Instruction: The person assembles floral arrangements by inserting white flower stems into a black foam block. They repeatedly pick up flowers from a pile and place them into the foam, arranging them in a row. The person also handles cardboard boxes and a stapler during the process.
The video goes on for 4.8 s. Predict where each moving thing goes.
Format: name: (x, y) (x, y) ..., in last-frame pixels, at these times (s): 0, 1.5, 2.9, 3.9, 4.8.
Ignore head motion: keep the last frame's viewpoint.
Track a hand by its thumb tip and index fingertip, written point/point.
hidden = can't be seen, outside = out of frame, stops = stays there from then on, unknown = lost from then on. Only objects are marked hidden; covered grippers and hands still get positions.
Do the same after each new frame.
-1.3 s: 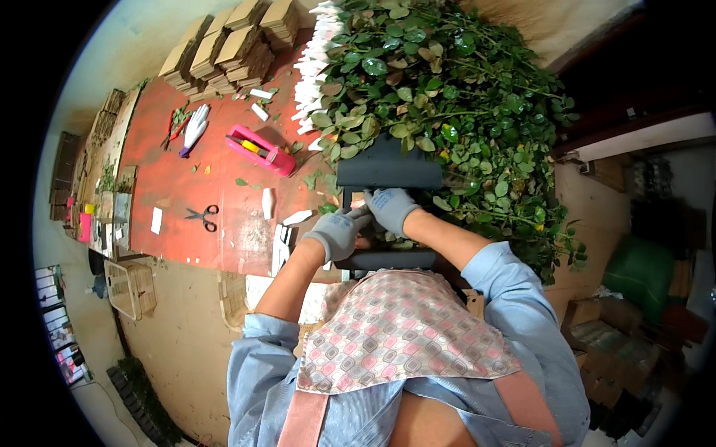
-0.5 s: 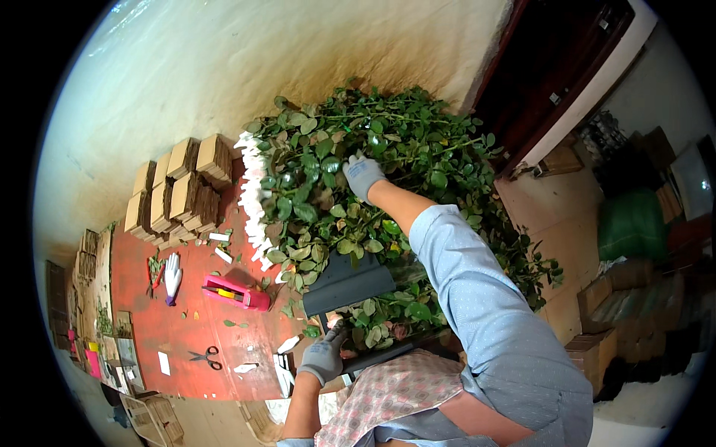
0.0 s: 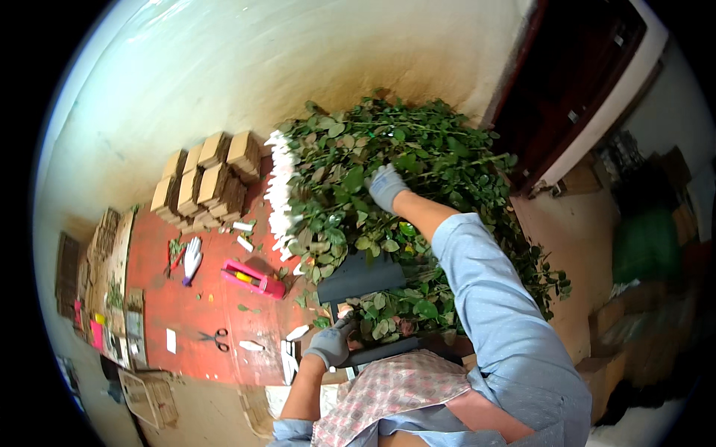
pink rose with leafy stem: (358, 184) (373, 311) (367, 307) (369, 304) (374, 308)
left hand: (352, 345)/(354, 323) (357, 346)/(353, 334) (322, 322)/(321, 315) (354, 339)/(358, 320) (343, 330)/(350, 315)
right hand: (382, 191)/(378, 183) (395, 317)/(392, 309) (361, 305)/(351, 296) (375, 314)/(353, 297) (385, 243)/(388, 240)

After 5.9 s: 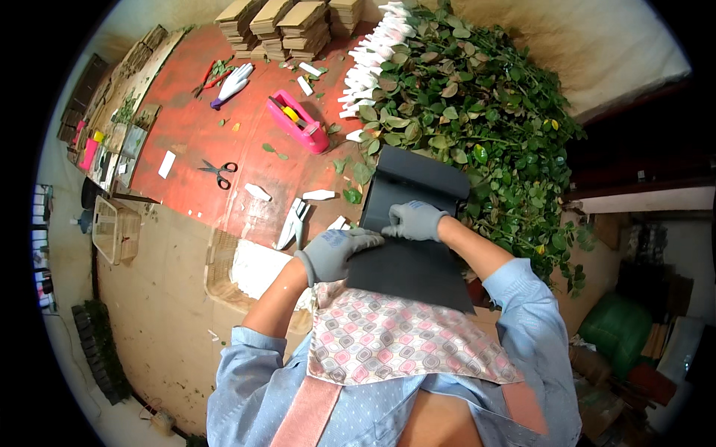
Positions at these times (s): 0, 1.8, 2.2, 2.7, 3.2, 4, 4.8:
black wrapping sheet: (412, 244) (399, 227) (413, 200) (414, 197) (414, 206) (421, 214) (420, 219)
left hand: (363, 255)/(380, 241) (254, 232)/(242, 217) (392, 251)/(391, 245) (380, 261)/(390, 238) (288, 70)/(273, 66) (311, 40)/(276, 43) (313, 41)/(280, 38)
right hand: (386, 233)/(398, 222) (382, 237)/(388, 218) (395, 231)/(395, 218) (395, 229)/(398, 218) (383, 246)/(397, 232) (383, 256)/(393, 243) (381, 257)/(392, 248)

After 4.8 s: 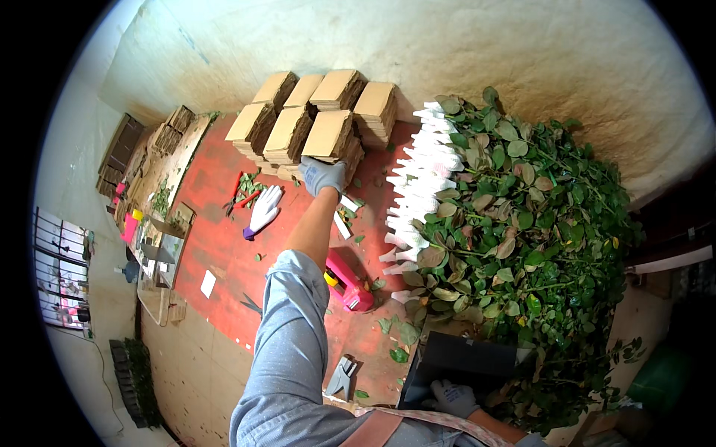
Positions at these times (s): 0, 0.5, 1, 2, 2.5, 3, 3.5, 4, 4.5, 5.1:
stack of cardboard pieces: (329, 136) (325, 139) (321, 146) (316, 145) (322, 147) (317, 149) (320, 153) (320, 151) (318, 152) (275, 190)
left hand: (343, 161)/(305, 157) (339, 166)/(307, 165) (332, 174)/(305, 169) (329, 177)/(303, 171) (332, 177)/(305, 170) (327, 178)/(306, 172) (332, 181)/(304, 170) (332, 179)/(308, 169) (331, 178)/(307, 170) (296, 212)/(276, 199)

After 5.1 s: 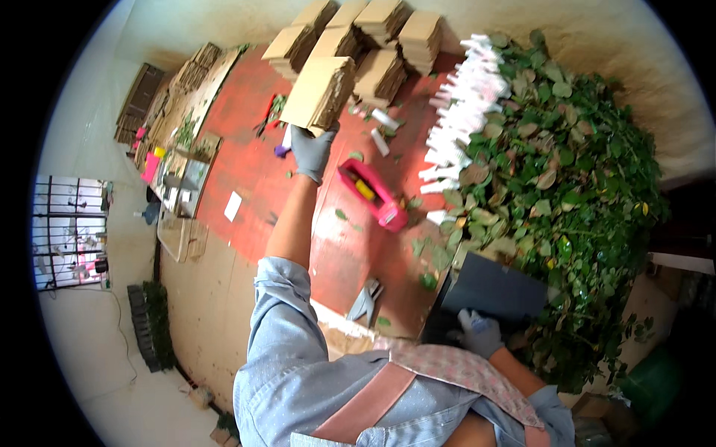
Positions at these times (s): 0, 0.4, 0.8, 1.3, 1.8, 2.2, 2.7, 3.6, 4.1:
black wrapping sheet: (488, 299) (485, 292) (487, 291) (482, 282) (468, 269) (468, 263) (470, 266) (480, 291) (492, 298)
stack of cardboard pieces: (318, 95) (291, 230) (329, 252) (336, 248) (336, 261) stops
single cardboard piece: hidden hidden hidden hidden hidden hidden hidden (424, 295) (464, 295)
left hand: (336, 123)/(314, 111) (310, 252)/(290, 240) (342, 275)/(320, 264) (350, 269)/(338, 268) (377, 262)/(349, 242) (384, 255)/(352, 231) (349, 251)/(310, 229) (415, 301)/(420, 297) (461, 300)/(444, 290)
right hand: (449, 336)/(463, 317) (451, 330)/(466, 315) (454, 326)/(468, 313) (444, 317)/(458, 300) (434, 309)/(446, 288) (435, 303)/(446, 282) (436, 306)/(447, 286) (447, 325)/(460, 301) (463, 311)/(463, 315)

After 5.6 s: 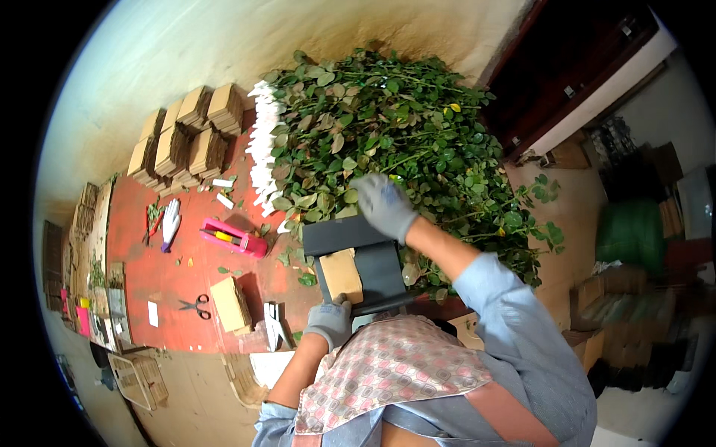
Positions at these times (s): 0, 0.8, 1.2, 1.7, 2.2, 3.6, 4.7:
pink rose with long leafy stem: hidden (293, 120) (357, 248) (369, 279) (371, 299) (370, 296) (384, 291)
left hand: (347, 316)/(346, 308) (346, 317)/(345, 306) (345, 318)/(344, 311) (346, 318)/(344, 310) (326, 311)/(326, 303) (323, 299)/(326, 283) (286, 334)/(284, 329)
right hand: (362, 196)/(356, 184) (388, 111)/(382, 98) (451, 238)/(444, 227) (397, 272)/(394, 262) (353, 304)/(354, 295) (355, 302)/(356, 295) (370, 299)/(365, 293)

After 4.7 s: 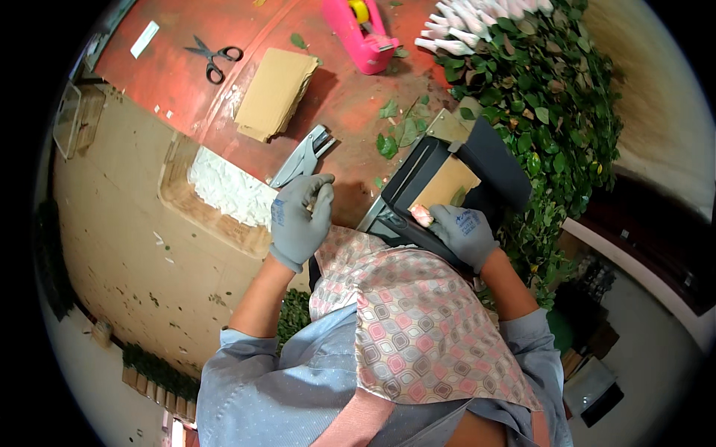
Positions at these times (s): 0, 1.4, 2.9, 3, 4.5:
pink rose with long leafy stem: (442, 223) (480, 240) (479, 259) (497, 265) (497, 265)
left hand: (327, 189)/(328, 179) (397, 193)/(434, 181) (404, 236)/(419, 215) (403, 236)/(418, 215) (403, 230)/(416, 211)
right hand: (437, 226)/(437, 216) (462, 234)/(472, 213) (433, 211)/(425, 195) (441, 204)/(433, 186) (537, 103)/(534, 91)

